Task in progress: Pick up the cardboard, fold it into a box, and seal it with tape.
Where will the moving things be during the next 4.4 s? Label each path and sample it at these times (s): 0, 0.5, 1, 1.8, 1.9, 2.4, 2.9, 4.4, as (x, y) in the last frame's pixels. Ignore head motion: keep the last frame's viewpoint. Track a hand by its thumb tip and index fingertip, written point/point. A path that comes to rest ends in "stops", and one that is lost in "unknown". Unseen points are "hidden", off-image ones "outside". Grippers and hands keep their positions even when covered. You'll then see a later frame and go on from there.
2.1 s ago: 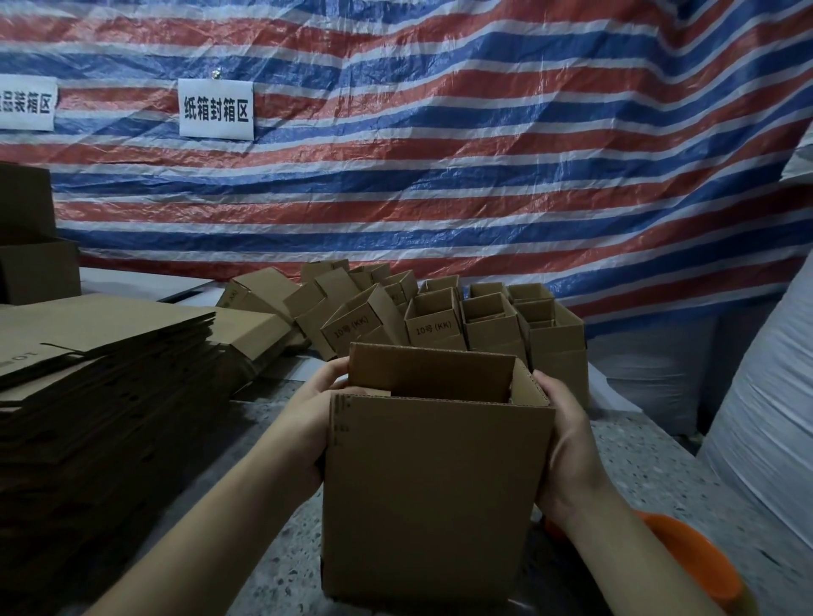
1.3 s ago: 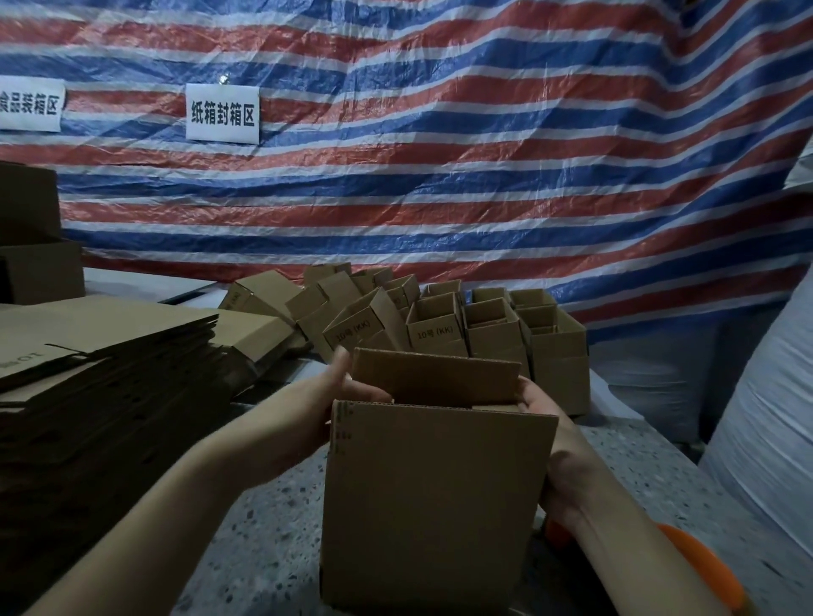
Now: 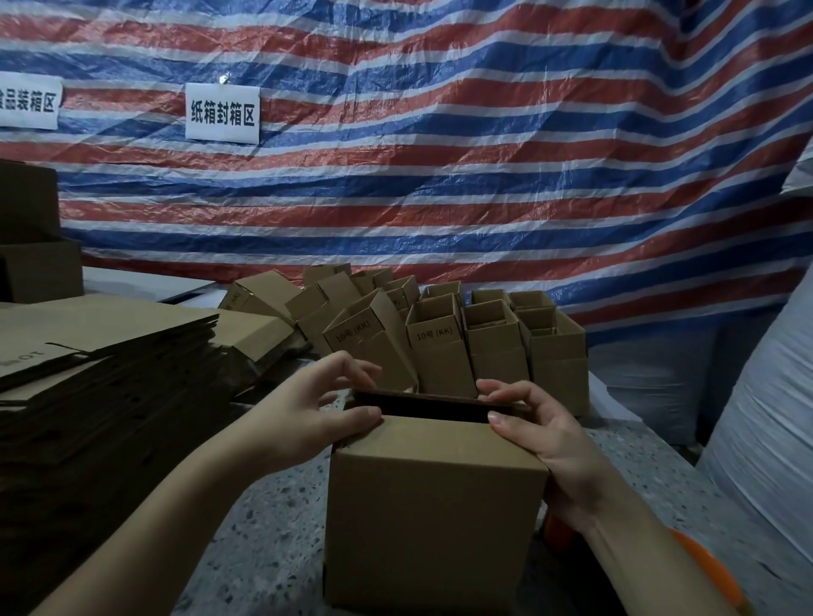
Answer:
orange and blue tape dispenser: (667, 572) (667, 572) (667, 572) (667, 572) (667, 572) (639, 566) (641, 372) (509, 350)
left hand: (385, 408)/(380, 389) (385, 395)/(395, 400) (492, 475)/(464, 394) (489, 476)/(465, 393) (491, 474)/(466, 391) (494, 474)/(464, 393) (494, 476)/(462, 389) (380, 342)/(427, 380)
right hand: (492, 422)/(484, 403) (473, 419)/(479, 433) (474, 409)/(467, 393) (578, 468)/(607, 497) (575, 481)/(625, 510) (578, 566)/(630, 576) (644, 346)/(604, 368) (491, 299)/(476, 327)

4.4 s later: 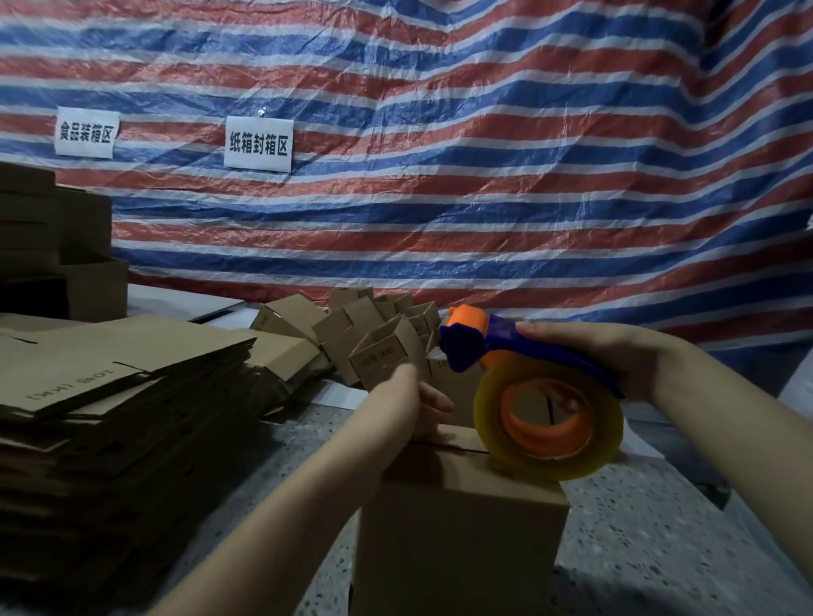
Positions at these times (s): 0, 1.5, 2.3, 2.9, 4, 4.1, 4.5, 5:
orange and blue tape dispenser: (536, 391) (555, 393) (525, 425) (505, 427) (511, 424) (512, 423) (511, 422) (592, 435)
left hand: (410, 373)/(454, 411) (367, 380)/(380, 378) (357, 398)/(351, 433) (371, 429)/(362, 458) (403, 417)/(400, 383) (421, 437)/(420, 398) (431, 453)/(415, 405) (431, 445)/(410, 392)
right hand: (517, 339)/(500, 361) (503, 347)/(504, 362) (463, 367)/(486, 379) (456, 373)/(484, 385) (452, 376)/(475, 381) (452, 377)/(476, 383) (465, 379)/(493, 385) (512, 398)/(535, 399)

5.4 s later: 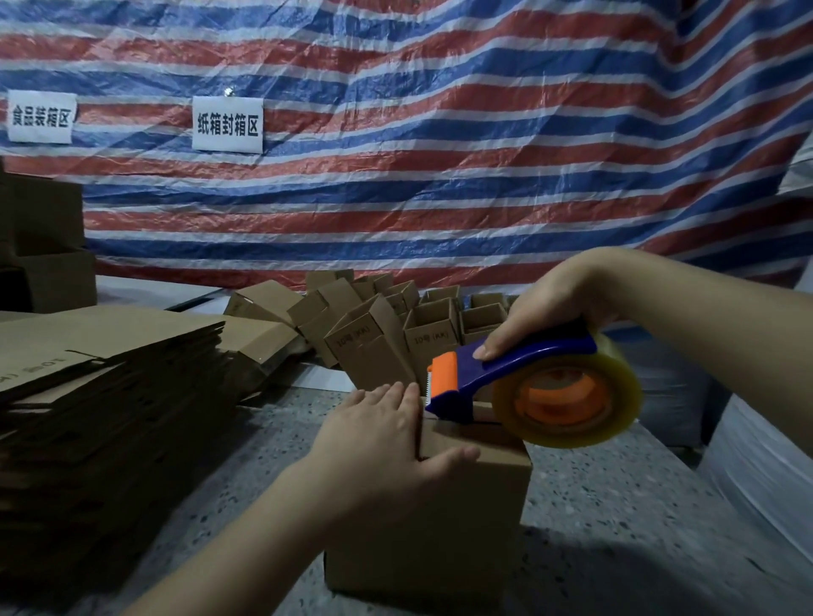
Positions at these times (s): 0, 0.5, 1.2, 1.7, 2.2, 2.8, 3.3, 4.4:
orange and blue tape dispenser: (539, 385) (599, 405) (700, 405) (691, 432) (709, 430) (699, 451) (650, 506) (647, 546)
left hand: (474, 455)/(422, 373) (474, 466)/(424, 376) (526, 483)/(470, 384) (529, 482)/(485, 382) (555, 492)/(523, 392) (555, 490)/(531, 394) (557, 489)/(536, 397) (556, 485)/(537, 397)
right hand: (484, 366)/(512, 370) (535, 374)/(566, 389) (568, 377)/(590, 390) (577, 401)/(616, 423) (599, 393)/(625, 419) (592, 461)/(626, 437) (558, 492)/(606, 494) (583, 411)/(565, 449)

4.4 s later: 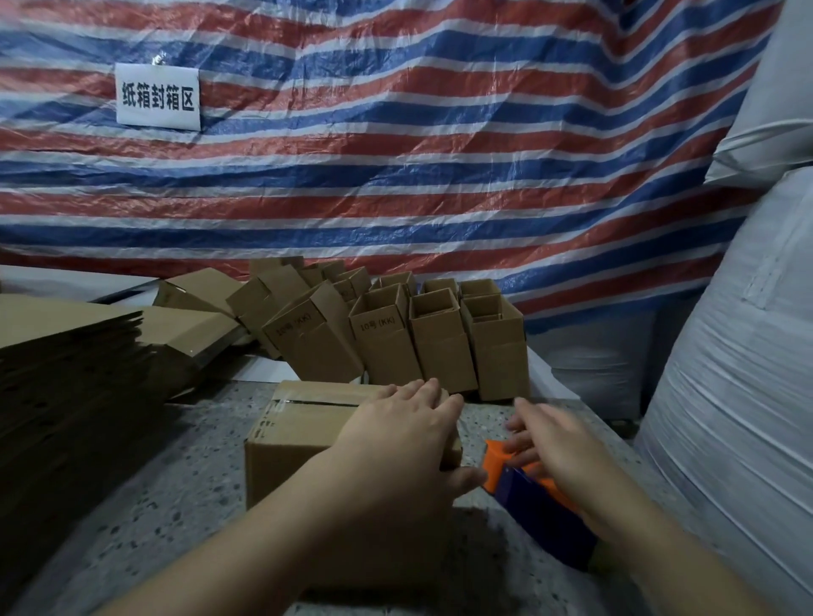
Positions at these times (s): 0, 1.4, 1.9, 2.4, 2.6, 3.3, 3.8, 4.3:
small brown cardboard box: (352, 486) (354, 497) (345, 449) (337, 405) (355, 401) (323, 444) (198, 408) (204, 363)
left hand: (486, 466)/(472, 380) (437, 395)/(423, 313) unknown
right hand: (517, 392)/(502, 430) (443, 383)/(416, 397) unknown

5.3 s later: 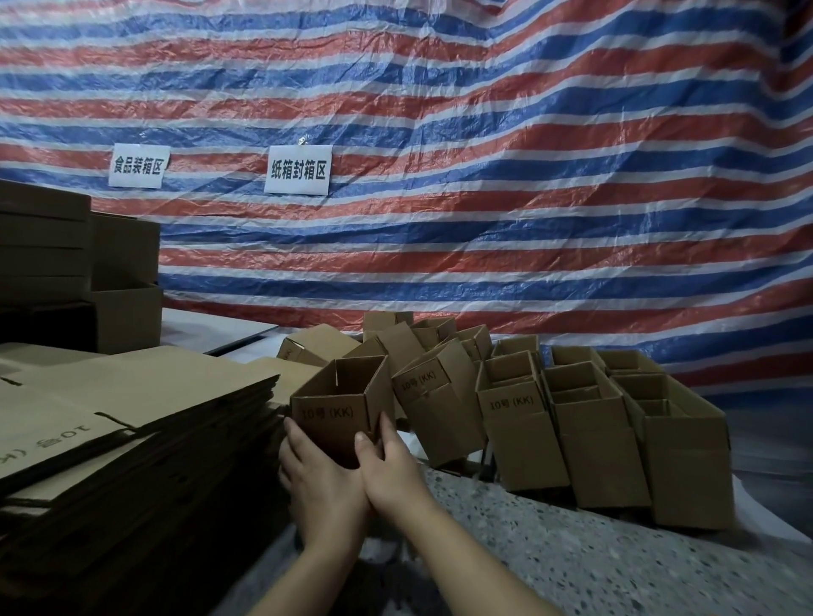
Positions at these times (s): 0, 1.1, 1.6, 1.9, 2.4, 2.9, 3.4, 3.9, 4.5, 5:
small brown cardboard box: (343, 425) (358, 407) (384, 399) (384, 401) (381, 387) stops
flattened cardboard box: (114, 400) (114, 400) (114, 400) (114, 400) (114, 400) (114, 400) (114, 400) (114, 400) (99, 399) (152, 397)
open brown cardboard box: (442, 401) (451, 398) (454, 396) (456, 397) (457, 384) stops
left hand: (367, 441)/(278, 415) (394, 415)/(306, 398) (413, 408)/(335, 388) (411, 416)/(334, 396) (407, 436)/(396, 432) (434, 439)/(428, 428) (397, 430)/(407, 443) (136, 346)/(103, 338) (47, 433)/outside (45, 380)/outside
right hand: (357, 429)/(375, 406) (436, 376)/(437, 364) (434, 389)/(435, 363) (449, 398)/(448, 358) (499, 415)/(498, 386) (497, 419)/(503, 397) (437, 410)/(427, 425) (332, 327)/(353, 311) (212, 308)/(257, 308) (269, 365)/(289, 364)

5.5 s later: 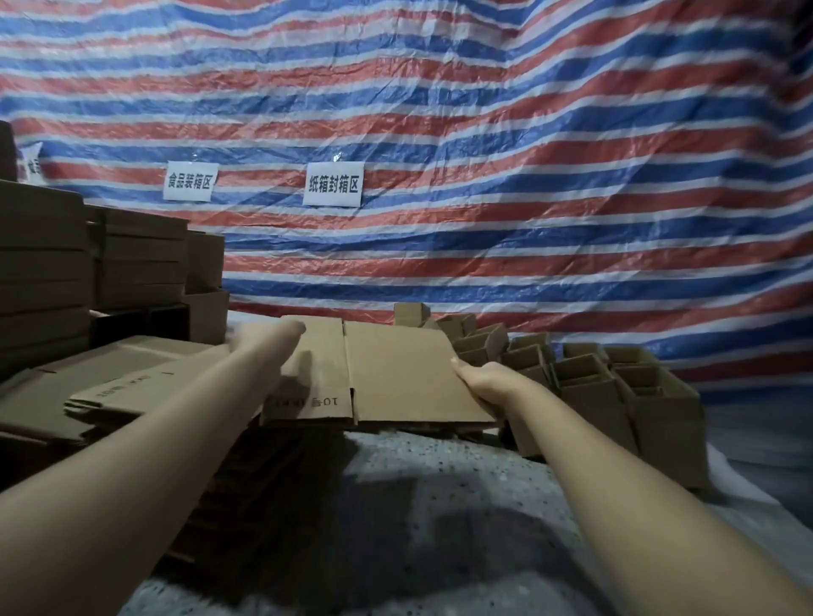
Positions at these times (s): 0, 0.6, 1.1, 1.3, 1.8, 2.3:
flattened cardboard box: (379, 372) (545, 380) (550, 466) (539, 488) (529, 510) (532, 515)
left hand: (303, 323)/(268, 335) (469, 283)/(469, 306) (483, 387)/(476, 387) (465, 385)/(471, 403) (465, 376)/(463, 401) (491, 395)/(449, 397)
right hand: (451, 355)/(462, 391) (687, 313)/(668, 334) (693, 398)/(655, 426) (682, 396)/(638, 439) (639, 418)/(616, 445) (652, 434)/(611, 439)

